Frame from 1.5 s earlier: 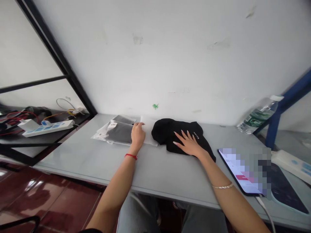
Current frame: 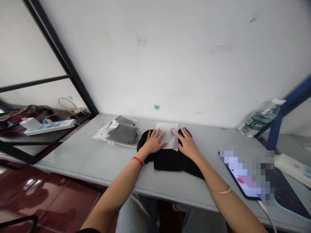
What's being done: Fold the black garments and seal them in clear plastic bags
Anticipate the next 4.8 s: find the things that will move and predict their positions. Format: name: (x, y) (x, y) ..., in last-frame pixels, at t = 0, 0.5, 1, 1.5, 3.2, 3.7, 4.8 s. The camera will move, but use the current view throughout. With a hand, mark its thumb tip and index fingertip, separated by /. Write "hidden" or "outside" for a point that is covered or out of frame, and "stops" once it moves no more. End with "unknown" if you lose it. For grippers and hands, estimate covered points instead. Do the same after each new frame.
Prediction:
clear plastic bag: (167, 135) (175, 133) (200, 134) (208, 133) stops
black garment with white logo: (171, 157) (173, 155) (173, 152) (173, 152) (169, 151) (163, 158) (163, 158)
clear plastic bag with label: (122, 133) (122, 133) (122, 133) (118, 134) (189, 131) (175, 138) (182, 163)
black garment with white logo: (123, 134) (123, 134) (123, 134) (118, 135) (188, 132) (175, 138) (183, 165)
left hand: (167, 143)/(165, 132) (167, 141)/(164, 130) (164, 138)/(162, 129) (139, 131)/(140, 132) (146, 136)/(152, 130) (161, 129)/(162, 130) (171, 142)/(170, 144)
right hand: (179, 142)/(174, 131) (188, 134)/(182, 129) (196, 140)/(189, 133) (190, 137)/(187, 131) (193, 130)/(198, 130) (186, 137)/(185, 130) (175, 139)/(170, 138)

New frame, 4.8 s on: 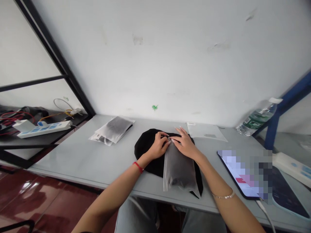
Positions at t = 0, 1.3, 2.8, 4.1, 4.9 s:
clear plastic bag with label: (180, 165) (182, 162) (169, 154) (167, 130) (170, 138)
black garment with white logo: (181, 167) (183, 162) (170, 151) (169, 139) (170, 140)
left hand: (169, 142)/(169, 144) (177, 142)/(175, 146) (164, 135)/(163, 140) (164, 143)/(170, 131) (156, 131)/(156, 137)
right hand: (173, 140)/(169, 138) (183, 130)/(184, 133) (170, 158)/(168, 131) (173, 141)/(170, 131) (182, 139)/(171, 131)

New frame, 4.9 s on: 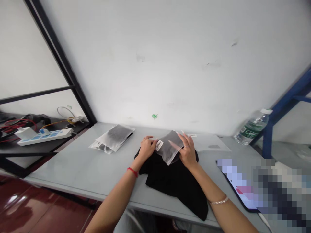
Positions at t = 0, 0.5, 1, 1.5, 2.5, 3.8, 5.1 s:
clear plastic bag with label: (170, 146) (171, 144) (157, 142) (146, 136) (174, 141) (215, 145) (215, 145)
black garment with white logo: (170, 149) (172, 149) (165, 153) (162, 158) (166, 163) (164, 153) (170, 155)
left hand: (156, 140)/(156, 146) (156, 138)/(156, 146) (143, 135)/(144, 138) (131, 133)/(133, 135) (161, 141)/(163, 139) (162, 139)/(159, 132) (164, 135)/(162, 131)
right hand: (181, 147)/(170, 140) (187, 147)/(175, 138) (178, 150)/(167, 149) (176, 153)/(165, 156) (189, 144)/(180, 132) (165, 156)/(164, 144) (196, 150)/(204, 154)

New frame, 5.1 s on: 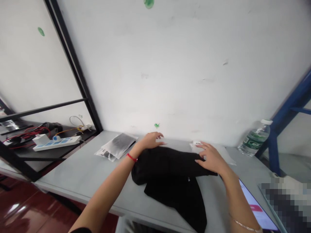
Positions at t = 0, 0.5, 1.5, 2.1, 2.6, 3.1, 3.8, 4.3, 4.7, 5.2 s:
black garment with white logo: (171, 164) (172, 166) (169, 166) (171, 162) (167, 164) (168, 166) (170, 159) (171, 153) (172, 169) (169, 171)
left hand: (166, 144)/(163, 140) (168, 169)/(167, 152) (141, 176)/(154, 164) (141, 161)/(151, 157) (144, 185)/(149, 173) (154, 156)/(146, 150) (147, 136)/(146, 138) (136, 147)/(137, 150) (131, 171)/(134, 174) (148, 156)/(151, 149)
right hand: (197, 160)/(205, 164) (170, 167)/(172, 152) (193, 180)/(184, 167) (196, 176)/(189, 168) (195, 172)/(185, 163) (189, 155)/(190, 151) (197, 146)/(193, 146) (213, 163)/(208, 162) (212, 190)/(212, 192) (194, 177)/(191, 168)

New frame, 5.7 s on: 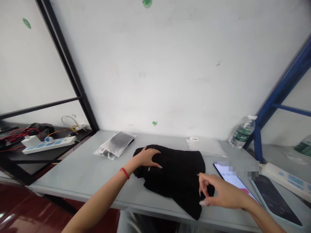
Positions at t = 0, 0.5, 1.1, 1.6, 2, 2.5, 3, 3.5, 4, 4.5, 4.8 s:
black garment with white logo: (174, 170) (170, 170) (169, 160) (162, 158) (158, 156) (161, 156) (165, 158) (166, 158) (167, 158) stops
left hand: (162, 167)/(162, 154) (172, 175)/(170, 153) (176, 172)/(169, 149) (165, 163)/(158, 146) (159, 170)/(154, 147) (161, 164)/(155, 147) (165, 162)/(160, 148) (163, 159)/(160, 148) (163, 158)/(160, 149) (160, 154)/(158, 146) (132, 145)/(125, 138)
right hand: (202, 202)/(205, 193) (174, 176)/(173, 155) (173, 169)/(172, 153) (163, 157)/(167, 145) (162, 161)/(166, 148) (167, 182)/(162, 159) (166, 161)/(167, 150) unknown

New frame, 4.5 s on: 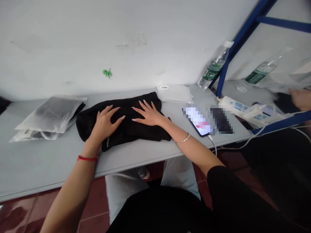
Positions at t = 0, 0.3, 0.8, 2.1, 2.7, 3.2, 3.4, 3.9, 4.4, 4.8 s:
clear plastic bag: (52, 115) (55, 111) (55, 113) (124, 102) (127, 109) (112, 109) (80, 103) (44, 113) (40, 113) (40, 113)
folded black garment: (56, 112) (59, 109) (65, 111) (130, 109) (130, 110) (128, 113) (126, 111) (125, 112) (122, 117) (119, 117)
left hand: (122, 116)/(118, 107) (79, 116)/(59, 109) (52, 119)/(49, 113) (125, 108)/(130, 106) (116, 105)/(116, 102) (93, 104)/(95, 107) (58, 107)/(61, 108) (53, 114)/(28, 115) (115, 107)/(113, 102) (105, 105)/(107, 108)

